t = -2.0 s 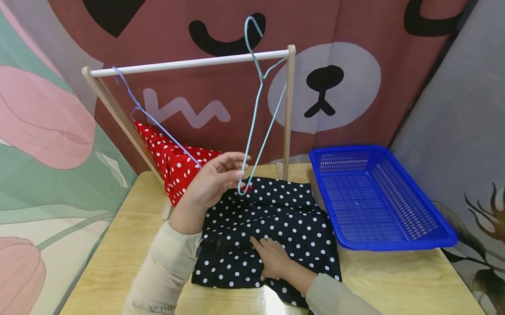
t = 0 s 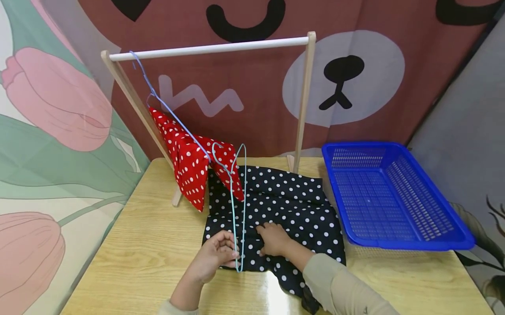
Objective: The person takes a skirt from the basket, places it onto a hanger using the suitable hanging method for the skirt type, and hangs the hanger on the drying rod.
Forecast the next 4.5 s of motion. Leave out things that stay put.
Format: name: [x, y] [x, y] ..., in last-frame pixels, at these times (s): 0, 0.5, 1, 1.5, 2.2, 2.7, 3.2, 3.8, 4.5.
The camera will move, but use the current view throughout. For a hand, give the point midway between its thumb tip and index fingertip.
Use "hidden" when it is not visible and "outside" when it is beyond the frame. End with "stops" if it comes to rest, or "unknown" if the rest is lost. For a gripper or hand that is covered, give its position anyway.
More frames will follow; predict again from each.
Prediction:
light blue wire hanger: [236, 199] [225, 201] [222, 201] [217, 201] [215, 196] [219, 188] [208, 190] [202, 190] [208, 187]
black polka dot skirt: [275, 220] [276, 218] [279, 218] [280, 217] [282, 215] [282, 214] [282, 211] [285, 207] [282, 204]
left hand: [238, 249] [233, 251] [229, 251] [223, 251] [215, 242] [212, 240] [200, 243] [196, 242] [200, 237]
right hand: [260, 243] [262, 239] [264, 237] [268, 233] [269, 232] [270, 229] [272, 222] [280, 209] [282, 204]

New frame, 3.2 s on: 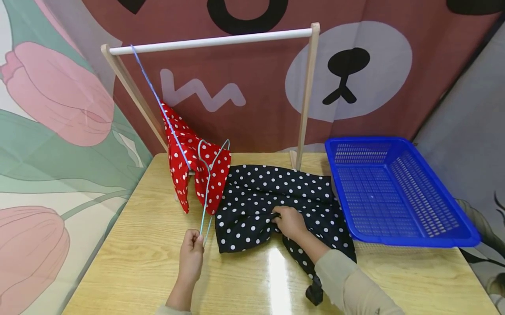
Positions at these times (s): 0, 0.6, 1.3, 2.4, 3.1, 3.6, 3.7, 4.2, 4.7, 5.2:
light blue wire hanger: [210, 186] [204, 186] [211, 183] [198, 189] [202, 192] [207, 193] [208, 192] [214, 192] [220, 191] [226, 193]
black polka dot skirt: [284, 207] [288, 203] [289, 201] [282, 204] [279, 202] [276, 203] [276, 203] [274, 203] [271, 204] [267, 206]
left hand: [203, 238] [198, 237] [203, 232] [190, 234] [192, 236] [200, 238] [201, 238] [211, 240] [215, 240] [219, 241]
right hand: [275, 218] [283, 205] [285, 200] [276, 210] [274, 207] [269, 210] [268, 211] [263, 212] [260, 213] [256, 216]

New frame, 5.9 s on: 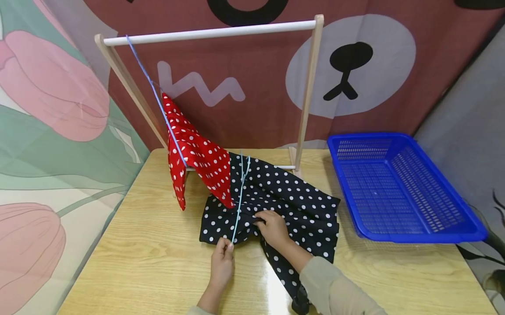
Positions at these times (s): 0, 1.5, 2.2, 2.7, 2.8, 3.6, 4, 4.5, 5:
light blue wire hanger: [241, 194] [252, 201] [250, 206] [248, 210] [249, 210] [251, 214] [252, 213] [252, 213] [258, 211]
black polka dot skirt: [273, 208] [274, 228] [274, 228] [274, 232] [274, 231] [274, 234] [273, 233] [273, 232] [268, 231]
left hand: [233, 247] [239, 254] [227, 240] [211, 209] [212, 208] [219, 197] [218, 194] [217, 191] [212, 190]
right hand: [256, 220] [256, 196] [253, 196] [251, 198] [251, 198] [252, 199] [253, 199] [253, 198] [259, 197]

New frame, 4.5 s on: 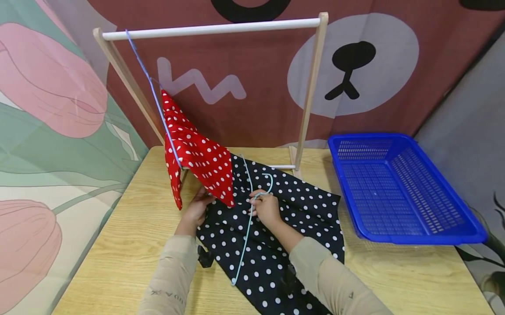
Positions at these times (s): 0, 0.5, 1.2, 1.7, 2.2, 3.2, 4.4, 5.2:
light blue wire hanger: [252, 213] [257, 210] [264, 211] [266, 212] [264, 211] [264, 206] [268, 201] [262, 192]
black polka dot skirt: [272, 233] [268, 232] [264, 230] [262, 231] [265, 231] [267, 228] [275, 230] [278, 223]
left hand: [216, 190] [211, 189] [205, 191] [202, 199] [203, 211] [242, 242] [268, 246] [266, 233]
right hand: [253, 198] [259, 197] [266, 197] [270, 196] [266, 195] [265, 188] [269, 174] [279, 164]

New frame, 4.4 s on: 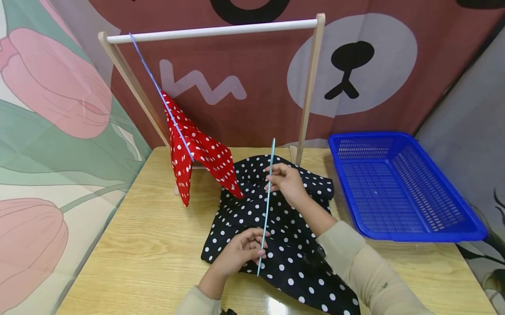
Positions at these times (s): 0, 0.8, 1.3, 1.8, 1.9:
light blue wire hanger: [268, 199] [262, 191] [257, 171] [253, 154] hidden
black polka dot skirt: [275, 227] [278, 220] [275, 206] [274, 190] hidden
left hand: [268, 244] [266, 230] [261, 210] [257, 191] unknown
right hand: [269, 173] [279, 163] [299, 144] [308, 118] unknown

